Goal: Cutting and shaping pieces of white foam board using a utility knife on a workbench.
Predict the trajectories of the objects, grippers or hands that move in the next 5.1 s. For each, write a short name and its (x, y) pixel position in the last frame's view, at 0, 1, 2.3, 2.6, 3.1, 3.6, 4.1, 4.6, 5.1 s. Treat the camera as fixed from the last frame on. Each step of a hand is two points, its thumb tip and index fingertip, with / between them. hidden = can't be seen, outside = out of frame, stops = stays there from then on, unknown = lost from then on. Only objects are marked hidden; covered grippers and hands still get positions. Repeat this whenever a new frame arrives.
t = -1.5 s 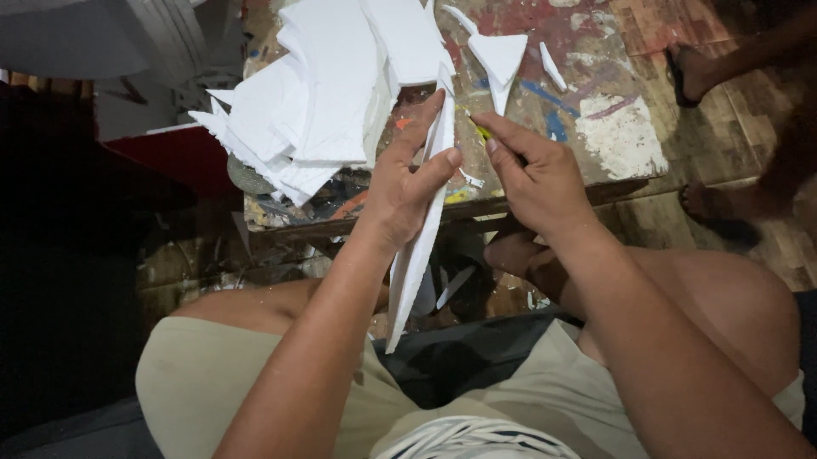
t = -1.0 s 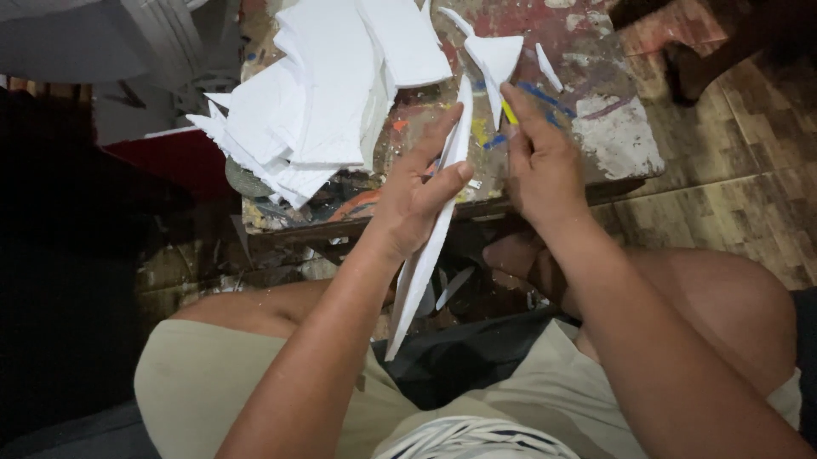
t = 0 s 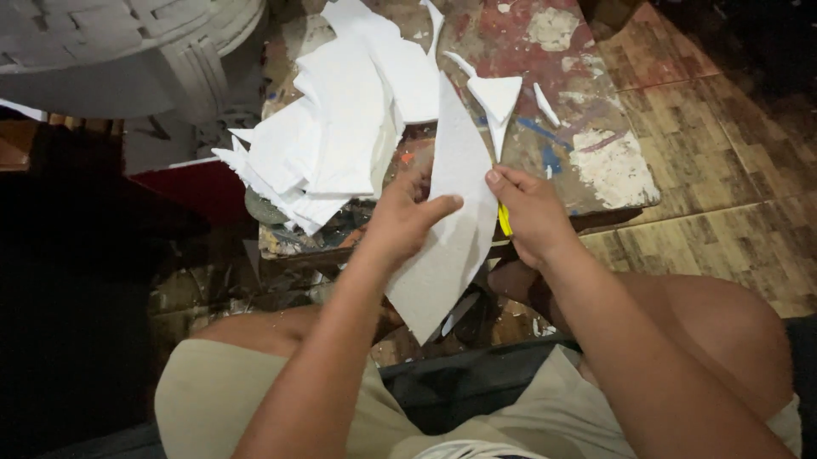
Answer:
curved white foam piece: (453, 223) (435, 233) (430, 100) (417, 105) (419, 102) (422, 107) (425, 100) (424, 88) (420, 98)
yellow utility knife: (504, 218) (562, 133) (474, 183) (505, 181) (484, 198) (474, 192) (484, 196) (492, 171) (477, 156)
left hand: (472, 192)/(461, 168) (388, 237)/(402, 198) (452, 162)/(433, 156) (439, 163)/(420, 160) (435, 166)/(424, 164) (443, 180)/(420, 165) (447, 170)/(426, 155) (454, 151)/(425, 145) (447, 154)/(427, 153)
right hand: (489, 170)/(488, 168) (531, 173)/(540, 136) (455, 189)/(461, 170) (502, 189)/(490, 168) (484, 212)/(475, 181) (480, 213)/(472, 183) (484, 213)/(473, 178) (496, 190)/(488, 161) (481, 173)/(468, 150)

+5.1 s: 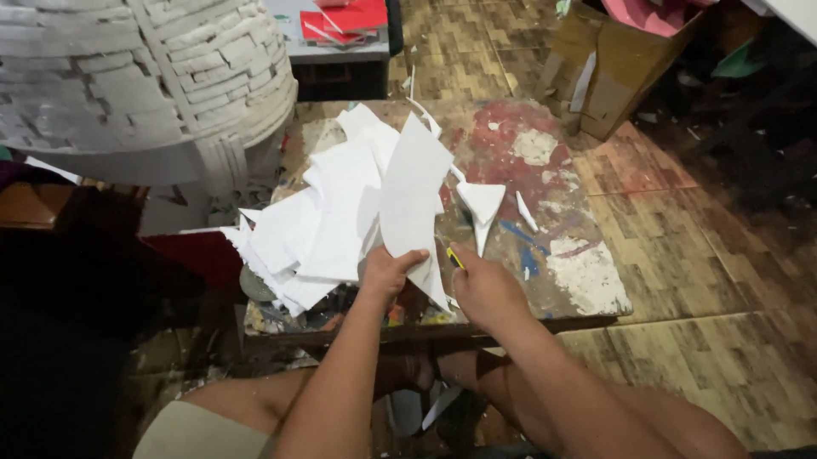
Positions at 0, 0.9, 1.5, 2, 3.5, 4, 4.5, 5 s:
yellow utility knife: (456, 259) (525, 217) (472, 227) (470, 237) (466, 245) (467, 253) (469, 258) (472, 263)
right hand: (457, 275)/(448, 252) (501, 220)/(496, 216) (452, 225)/(451, 221) (457, 243)/(451, 233) (453, 246)/(446, 238) (454, 255)/(446, 246) (457, 254)/(451, 243) (459, 263)/(451, 252)

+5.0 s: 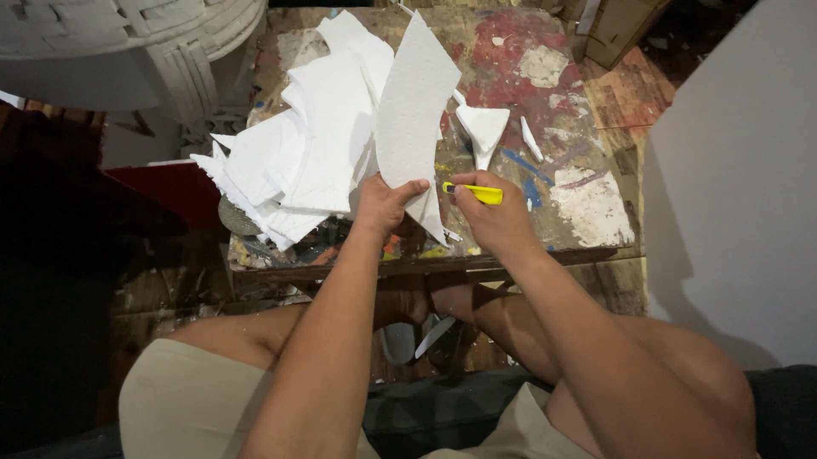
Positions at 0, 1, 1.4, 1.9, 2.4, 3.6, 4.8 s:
yellow utility knife: (475, 193) (467, 182) (468, 188) (470, 194) (471, 200) (465, 199) (468, 214)
right hand: (460, 192)/(452, 180) (455, 179)/(447, 167) (455, 185)/(447, 173) (456, 192)/(448, 180) (456, 200)/(452, 185) (453, 198)/(446, 186) (455, 213)/(448, 199)

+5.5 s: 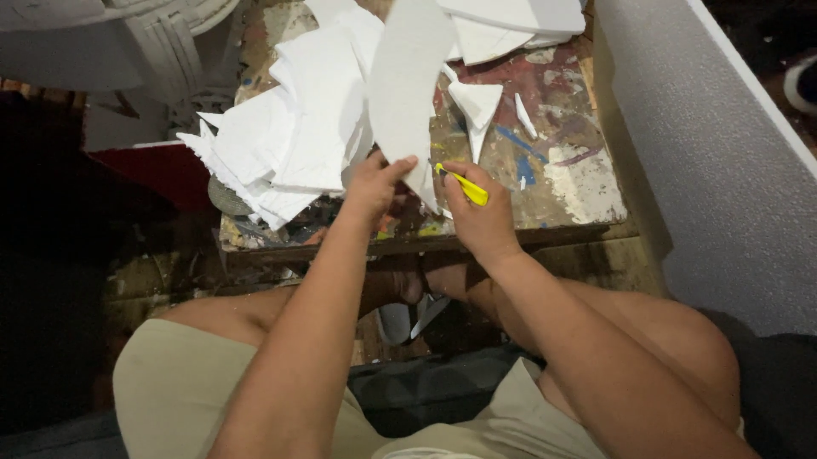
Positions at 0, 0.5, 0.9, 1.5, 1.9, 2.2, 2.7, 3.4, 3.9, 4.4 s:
left hand: (413, 165)/(399, 162) (426, 177)/(414, 172) (422, 175)/(411, 171) stops

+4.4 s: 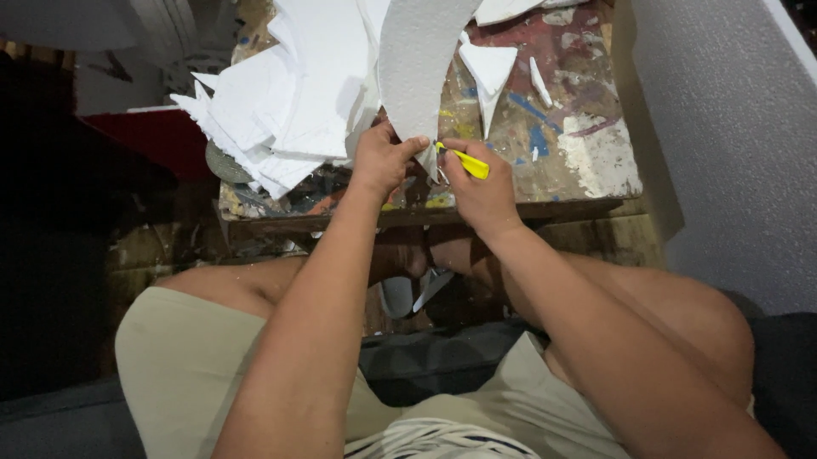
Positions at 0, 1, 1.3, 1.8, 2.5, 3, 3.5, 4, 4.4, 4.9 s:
yellow utility knife: (465, 161) (472, 178) (472, 179) (463, 174) (467, 187) (468, 187) (470, 185) (462, 191) (455, 187) (453, 182)
left hand: (429, 137)/(417, 132) (427, 136)/(413, 136) (431, 140)/(415, 138) (430, 137)/(415, 138) (426, 133)/(412, 132) (428, 151)/(413, 139) (428, 152)/(417, 130) (426, 146)/(414, 136) (422, 147)/(409, 136) (425, 158)/(411, 121)
right hand: (451, 152)/(445, 140) (457, 172)/(450, 158) (457, 174)/(450, 160) (449, 170)/(444, 155) (451, 179)/(447, 165) (453, 178)/(449, 166) (458, 176)/(453, 163) (447, 182)/(443, 168) (443, 179)/(438, 165) (443, 179)/(437, 166)

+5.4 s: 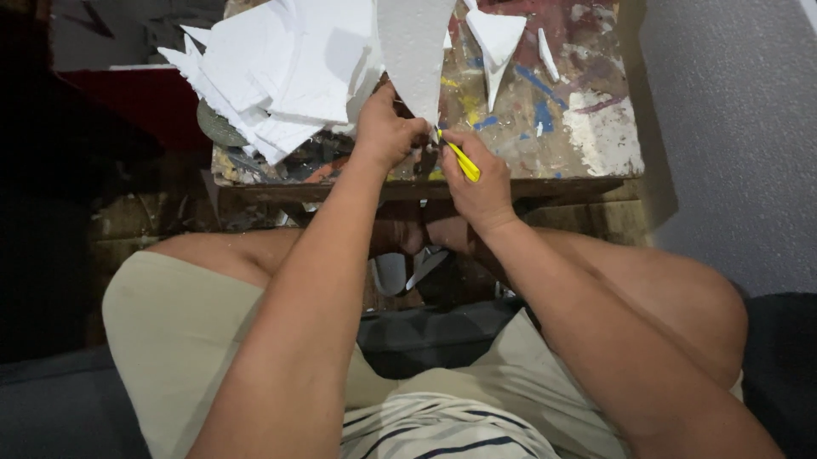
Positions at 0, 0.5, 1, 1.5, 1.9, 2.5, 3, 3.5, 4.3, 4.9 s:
curved white foam piece: (412, 31) (411, 27) (409, 29) (419, 28) (417, 22) (415, 32) (415, 37) (415, 38) outside outside
yellow utility knife: (460, 156) (466, 169) (463, 173) (457, 175) (453, 166) (454, 178) (449, 171) (445, 155) (479, 119) (475, 127)
left hand: (426, 127)/(414, 96) (427, 127)/(416, 96) (424, 125)/(412, 95) (425, 126)/(415, 85) (429, 131)/(411, 88) (422, 129)/(419, 106) (419, 129)/(418, 107) (420, 131)/(416, 109) (436, 123)/(424, 107) (447, 118)/(433, 102)
right hand: (449, 152)/(444, 138) (457, 164)/(450, 151) (453, 168)/(448, 147) (438, 191)/(435, 155) (455, 180)/(455, 155) (457, 192)/(449, 156) (452, 184)/(443, 149) (448, 168)/(441, 140) (474, 143)/(478, 88) (458, 136)/(459, 132)

